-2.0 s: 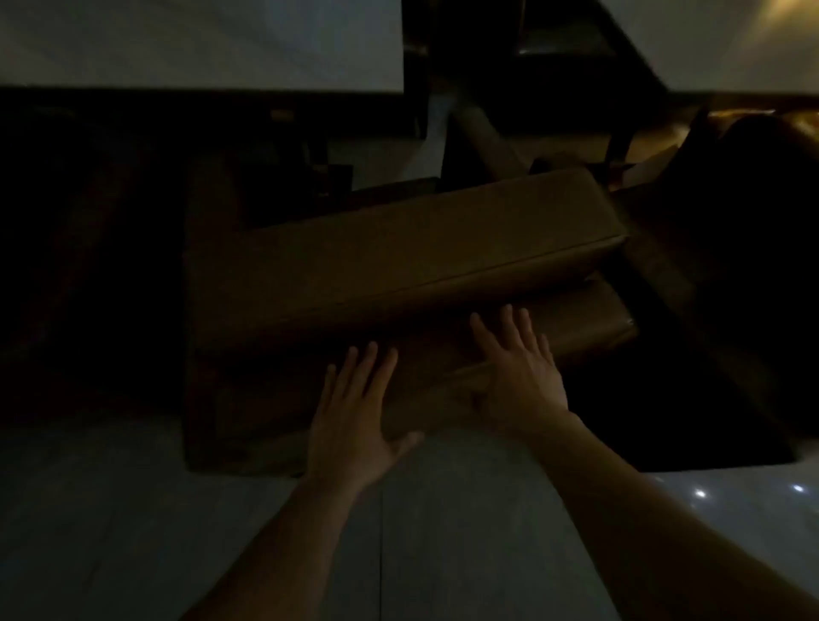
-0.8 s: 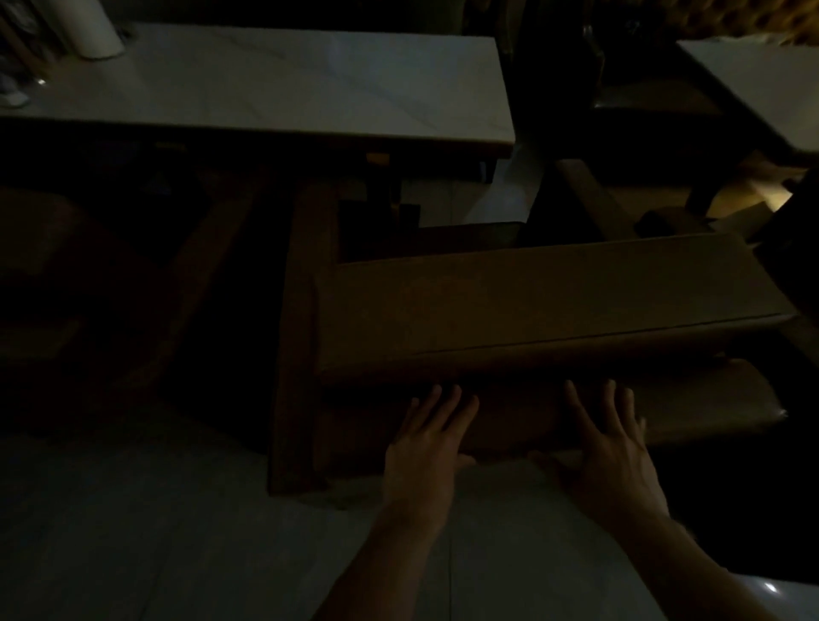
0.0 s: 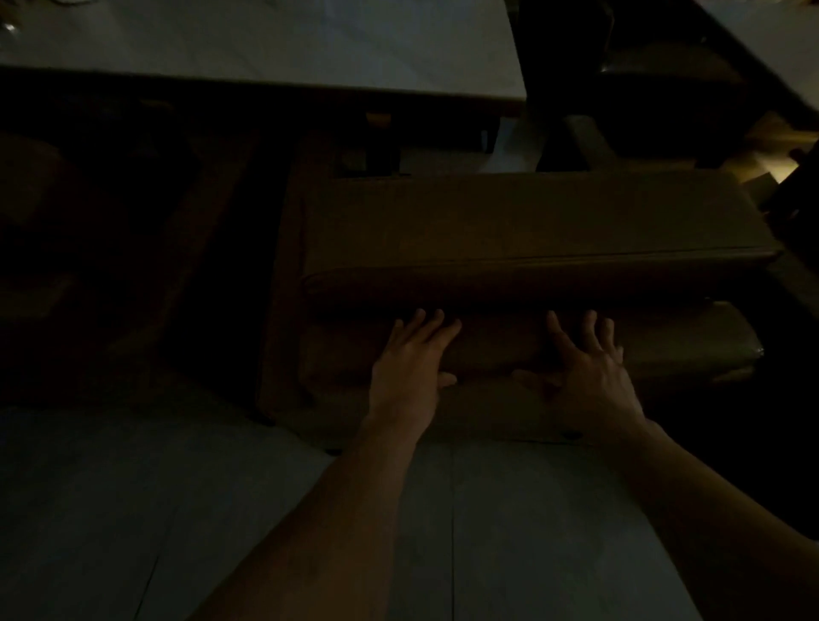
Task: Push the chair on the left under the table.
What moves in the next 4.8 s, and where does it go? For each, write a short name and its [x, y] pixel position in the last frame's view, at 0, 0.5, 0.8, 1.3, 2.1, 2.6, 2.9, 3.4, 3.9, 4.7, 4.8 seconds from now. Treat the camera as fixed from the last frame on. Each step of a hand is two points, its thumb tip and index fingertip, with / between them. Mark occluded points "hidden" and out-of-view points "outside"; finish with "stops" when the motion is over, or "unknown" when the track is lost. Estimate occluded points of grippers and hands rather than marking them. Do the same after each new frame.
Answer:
brown leather armchair: [518, 262] [516, 265] [494, 280] [548, 279] stops
brown leather armchair: [793, 301] [793, 301] [793, 301] [793, 301] [793, 301] [793, 301] outside outside outside outside outside
left hand: [454, 369]/[459, 311] [453, 369]/[460, 311] [470, 373]/[460, 308] [703, 416]/[652, 305] outside outside outside outside outside outside outside
right hand: [518, 369]/[555, 309] [516, 367]/[553, 306] [529, 394]/[560, 320] [746, 419]/[800, 311] outside outside outside outside outside outside outside

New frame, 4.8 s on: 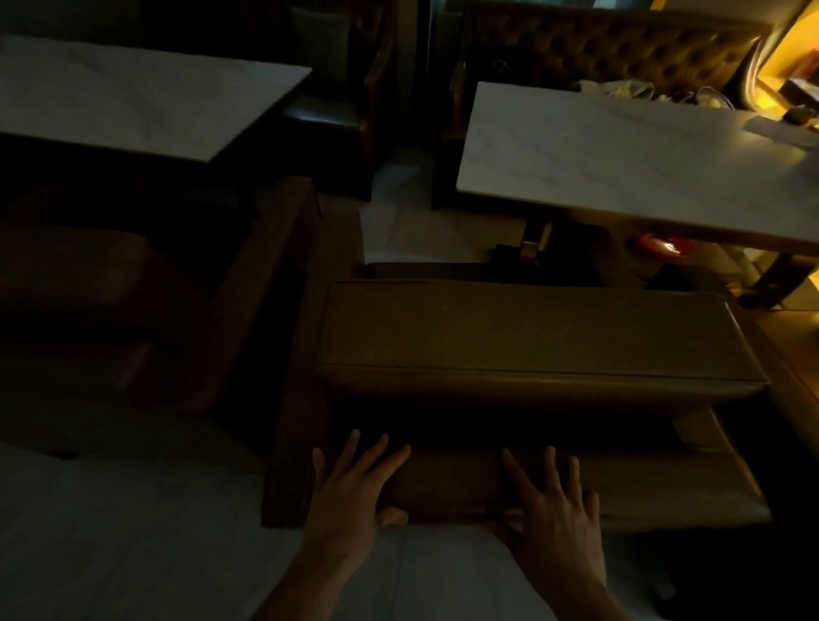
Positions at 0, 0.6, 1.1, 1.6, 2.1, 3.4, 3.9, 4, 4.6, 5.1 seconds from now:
brown leather armchair: [525, 368] [522, 364] [609, 388] stops
brown leather armchair: [791, 371] [791, 371] [791, 371] [791, 371] [791, 371] outside outside outside outside outside
left hand: [408, 507]/[407, 438] [394, 499]/[391, 427] [569, 493]/[540, 407] outside outside outside outside outside outside outside
right hand: [480, 516]/[510, 441] [463, 508]/[495, 435] [640, 517]/[691, 440] outside outside outside outside outside outside outside

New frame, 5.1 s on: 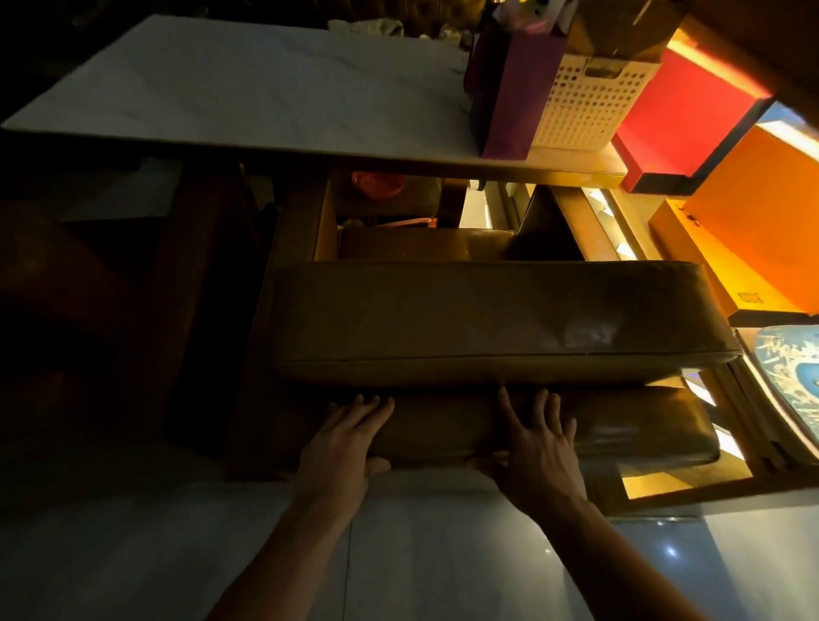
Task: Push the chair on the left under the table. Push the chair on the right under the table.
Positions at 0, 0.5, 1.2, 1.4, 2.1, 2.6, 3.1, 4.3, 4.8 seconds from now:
brown leather armchair: [486, 339] [486, 343] [469, 330] [465, 327] [464, 321] [469, 319] [465, 309] [513, 322] [513, 322]
left hand: [391, 452]/[393, 390] [376, 455]/[382, 393] [372, 460]/[377, 398] [372, 459]/[377, 398] [372, 455]/[374, 393] [365, 466]/[373, 404] [365, 467]/[374, 403] [141, 517]/[123, 410] outside
right hand: [466, 454]/[507, 381] [455, 460]/[497, 389] [495, 472]/[531, 392] [500, 468]/[529, 392] [496, 462]/[526, 389] [497, 476]/[527, 402] [499, 474]/[528, 401] [285, 527]/[340, 427] outside

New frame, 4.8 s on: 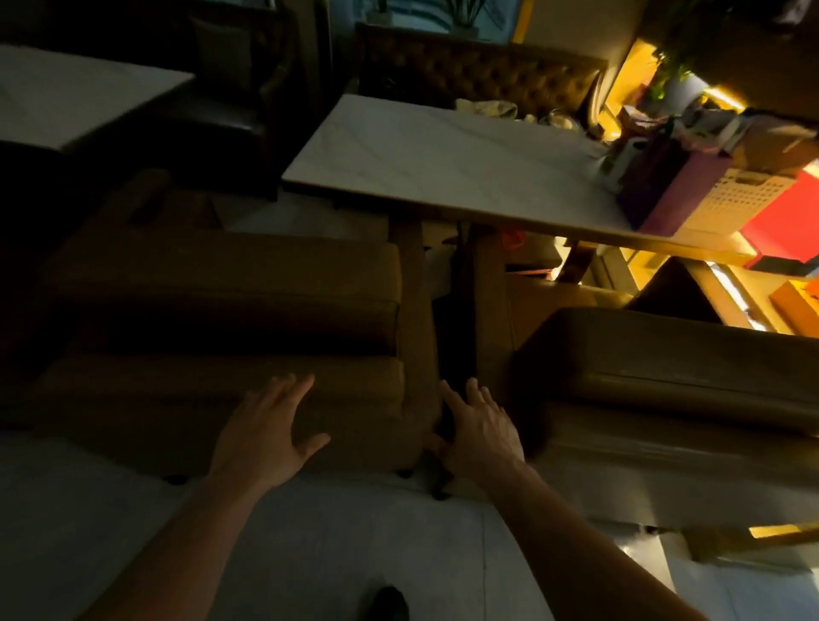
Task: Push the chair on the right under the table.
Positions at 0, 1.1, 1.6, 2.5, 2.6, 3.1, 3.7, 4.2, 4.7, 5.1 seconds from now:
brown leather armchair: [237, 314] [289, 305] [283, 308] [290, 319] [295, 319] [296, 317] [302, 292] stops
left hand: [331, 431]/[309, 366] [136, 395]/[146, 349] [101, 392]/[115, 345] [80, 403]/[99, 352] [84, 403]/[99, 348] [95, 402]/[113, 353] [110, 379]/[124, 333] [128, 370]/[140, 327] [121, 376]/[134, 331] [122, 375]/[133, 329]
right hand: [424, 443]/[444, 375] [304, 396]/[334, 347] [267, 409]/[306, 367] [247, 432]/[292, 387] [247, 432]/[292, 381] [229, 426]/[257, 373] [241, 404]/[267, 355] [256, 393]/[281, 345] [245, 396]/[272, 351] [247, 394]/[272, 349]

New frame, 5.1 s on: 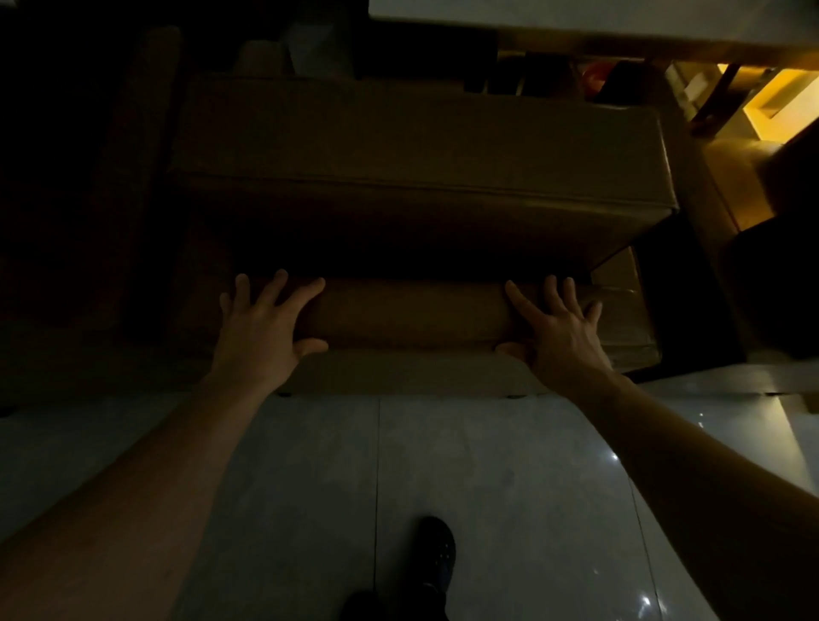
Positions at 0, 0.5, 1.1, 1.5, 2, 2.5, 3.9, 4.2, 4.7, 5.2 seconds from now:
brown leather armchair: [70, 205] [70, 205] [70, 205] [70, 205] [70, 205] [70, 205] outside [3, 204] [42, 210] [57, 219]
brown leather armchair: [422, 192] [424, 189] [454, 223] stops
left hand: [326, 339]/[317, 274] [329, 336]/[320, 274] [328, 317]/[295, 249] [54, 312]/[20, 220] outside outside outside outside outside outside
right hand: [498, 339]/[514, 275] [499, 340]/[517, 273] [436, 325]/[468, 260] [196, 317]/[270, 237] outside outside outside outside outside outside

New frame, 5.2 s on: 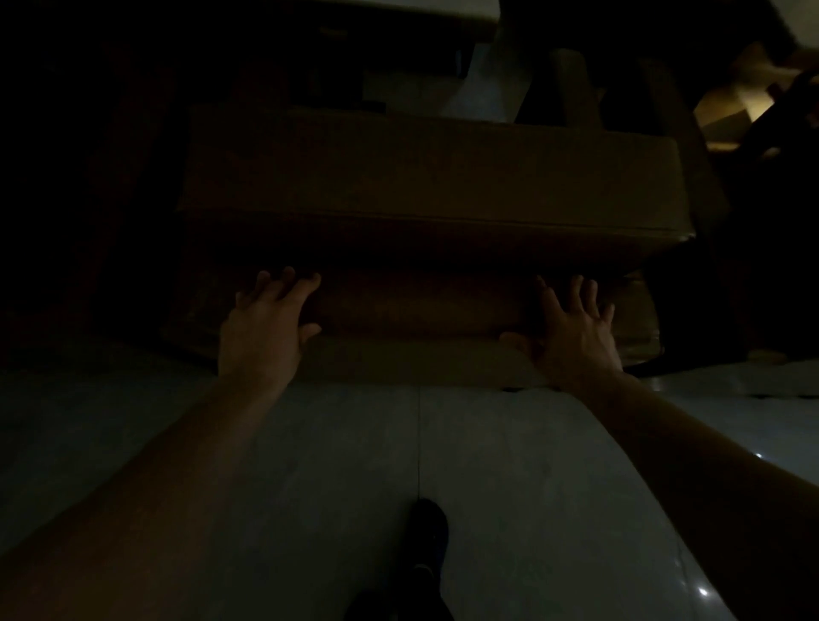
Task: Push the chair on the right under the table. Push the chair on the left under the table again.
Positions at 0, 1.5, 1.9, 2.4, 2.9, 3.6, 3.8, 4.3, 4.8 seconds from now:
brown leather armchair: [429, 220] [489, 236] stops
left hand: [314, 327]/[311, 275] [61, 348]/[51, 284] outside outside outside outside outside outside outside
right hand: [503, 330]/[543, 274] [232, 350]/[251, 281] outside outside outside outside outside outside outside

